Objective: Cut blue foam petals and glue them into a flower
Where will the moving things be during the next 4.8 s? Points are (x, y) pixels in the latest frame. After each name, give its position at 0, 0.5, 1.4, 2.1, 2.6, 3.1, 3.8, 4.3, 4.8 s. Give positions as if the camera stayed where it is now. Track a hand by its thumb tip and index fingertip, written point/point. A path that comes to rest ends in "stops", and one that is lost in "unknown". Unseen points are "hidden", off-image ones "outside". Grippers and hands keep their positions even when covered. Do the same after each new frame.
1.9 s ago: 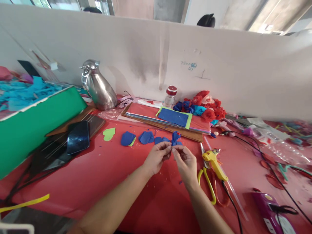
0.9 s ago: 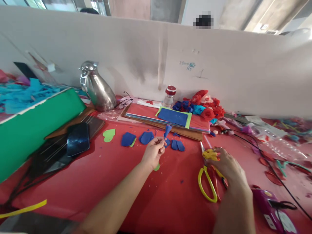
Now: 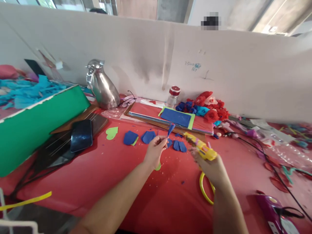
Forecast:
blue flower bud on a thin stem: (171, 130) (174, 132) (174, 132) (169, 130) (171, 130) (173, 131) (181, 135) (180, 134) (179, 139)
yellow hot glue gun: (203, 148) (191, 150) (191, 151) (199, 157) (201, 162) stops
long translucent glue stick: (232, 180) (232, 180) (232, 180) (232, 180) (220, 176) (222, 155) (231, 179) stops
left hand: (169, 139)/(167, 141) (172, 141)/(169, 141) (171, 141)/(169, 142) (169, 139)/(166, 139) (170, 140)/(167, 140) (170, 141)/(168, 141) (175, 144)/(176, 144) (175, 144)/(175, 143) (174, 145)/(172, 143)
right hand: (191, 151)/(191, 152) (181, 153)/(184, 158) (181, 154)/(185, 159) (201, 159)/(204, 155) (219, 172)/(217, 168) (213, 151)/(217, 149) (178, 142)/(178, 141) (180, 143)/(180, 140) (178, 145)/(178, 143)

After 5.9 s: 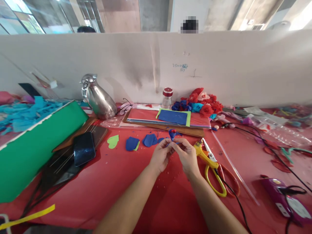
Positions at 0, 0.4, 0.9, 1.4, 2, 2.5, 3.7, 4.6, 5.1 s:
blue flower bud on a thin stem: (172, 135) (167, 133) (168, 132) (163, 130) (131, 120) hidden (130, 124) (141, 127) (142, 127)
left hand: (174, 144)/(171, 144) (173, 143)/(169, 144) (172, 141)/(169, 142) (163, 136)/(162, 138) (138, 127)/(137, 132) unknown
right hand: (172, 144)/(172, 142) (170, 144)/(171, 140) (170, 146)/(169, 145) (170, 150)/(166, 149) (166, 149)/(164, 150) (151, 146)/(149, 147) (154, 139)/(152, 137) (155, 136)/(154, 136) (154, 135)/(154, 136)

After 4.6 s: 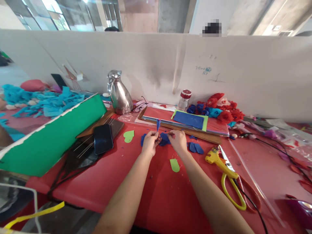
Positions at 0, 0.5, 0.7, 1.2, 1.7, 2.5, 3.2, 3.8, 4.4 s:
blue flower bud on a thin stem: (158, 125) (159, 125) (159, 125) (168, 125) (166, 130) (163, 129) (174, 136) (184, 145) (183, 145)
yellow hot glue gun: (218, 162) (218, 162) (218, 162) (218, 162) (218, 162) (218, 162) (216, 158) (217, 177) (211, 175)
blue foam petal: (165, 138) (165, 135) (168, 134) (178, 140) (180, 143) (179, 146) (183, 160) stops
left hand: (161, 132)/(157, 135) (161, 133)/(157, 135) (161, 133)/(157, 135) (170, 134)/(169, 135) (175, 136)/(174, 142) (178, 141)/(175, 141) (184, 154)/(182, 153) (185, 163)/(184, 159) (184, 163)/(184, 158)
right hand: (170, 135)/(168, 135) (169, 134)/(169, 135) (173, 130)/(173, 131) (184, 141)/(184, 139) (188, 146)/(182, 146) (180, 145)/(179, 146) (222, 168)/(221, 160) (211, 187)/(210, 189) (205, 183)/(211, 192)

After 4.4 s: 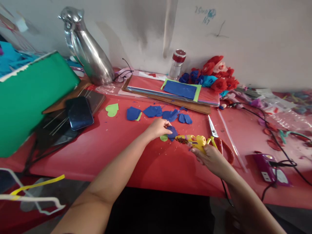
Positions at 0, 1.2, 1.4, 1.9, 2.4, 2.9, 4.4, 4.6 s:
blue flower bud on a thin stem: (172, 117) (172, 117) (171, 116) (171, 115) (166, 108) (163, 102) (167, 112) (168, 114)
yellow hot glue gun: (196, 142) (212, 134) (236, 123) (227, 124) (226, 128) stops
blue foam petal: (172, 133) (171, 133) (170, 133) (171, 131) (171, 128) (180, 113) stops
left hand: (171, 134)/(171, 130) (170, 133)/(170, 130) (170, 131)/(170, 129) (170, 129)/(170, 128) (171, 125)/(169, 122) (163, 109)/(164, 114) (176, 121)/(175, 122) (176, 122)/(175, 123)
right hand: (189, 149)/(194, 155) (205, 139)/(205, 141) (227, 126)/(231, 128) (222, 128)/(229, 126) (182, 120)/(178, 118) (184, 112)/(180, 113) (187, 110)/(183, 109) (186, 111)/(182, 109)

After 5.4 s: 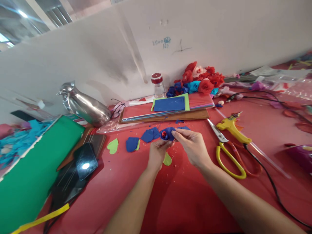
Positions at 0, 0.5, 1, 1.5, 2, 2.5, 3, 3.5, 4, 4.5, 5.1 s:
blue flower bud on a thin stem: (164, 135) (164, 134) (164, 134) (164, 135) (164, 133) (165, 133) (165, 132) (165, 132) (166, 133) (169, 134) (170, 132)
blue foam petal: (171, 133) (171, 132) (171, 132) (170, 134) (170, 134) (171, 134) (171, 135) (170, 136) (169, 138) (173, 140) (175, 137)
right hand: (173, 132)/(169, 130) (174, 130)/(172, 131) (175, 129)/(173, 130) (172, 132)/(170, 133) (171, 137)/(167, 135) (169, 141)/(166, 140) (168, 140)/(167, 140) (170, 136)/(168, 130) (170, 135)/(171, 134) (169, 137)/(171, 136) (171, 141)/(169, 139)

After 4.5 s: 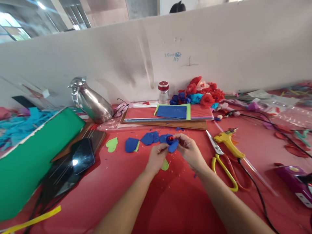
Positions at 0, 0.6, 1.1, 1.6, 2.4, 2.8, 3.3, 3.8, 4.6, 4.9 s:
blue flower bud on a thin stem: (170, 140) (171, 138) (171, 139) (172, 137) (161, 131) (166, 129) (166, 129) (163, 131) (164, 132) (165, 133)
blue foam petal: (174, 146) (175, 143) (177, 141) (175, 139) (161, 131) (168, 127) (168, 128) (166, 129) (166, 130) (167, 132)
left hand: (173, 147)/(175, 151) (172, 146)/(174, 150) (172, 147)/(175, 153) (173, 145)/(173, 152) (168, 142)/(170, 141) (163, 137)/(162, 134) (163, 136)/(162, 135) (160, 135)/(159, 137) (167, 139)/(164, 139) (167, 140)/(164, 143)
right hand: (170, 143)/(172, 141) (172, 146)/(170, 144) (175, 145)/(174, 145) (183, 133)/(176, 132) (164, 146)/(165, 147) (167, 143)/(167, 145) (166, 144)/(167, 146) (166, 144)/(167, 146) (166, 146)/(165, 147) (166, 147)/(166, 148)

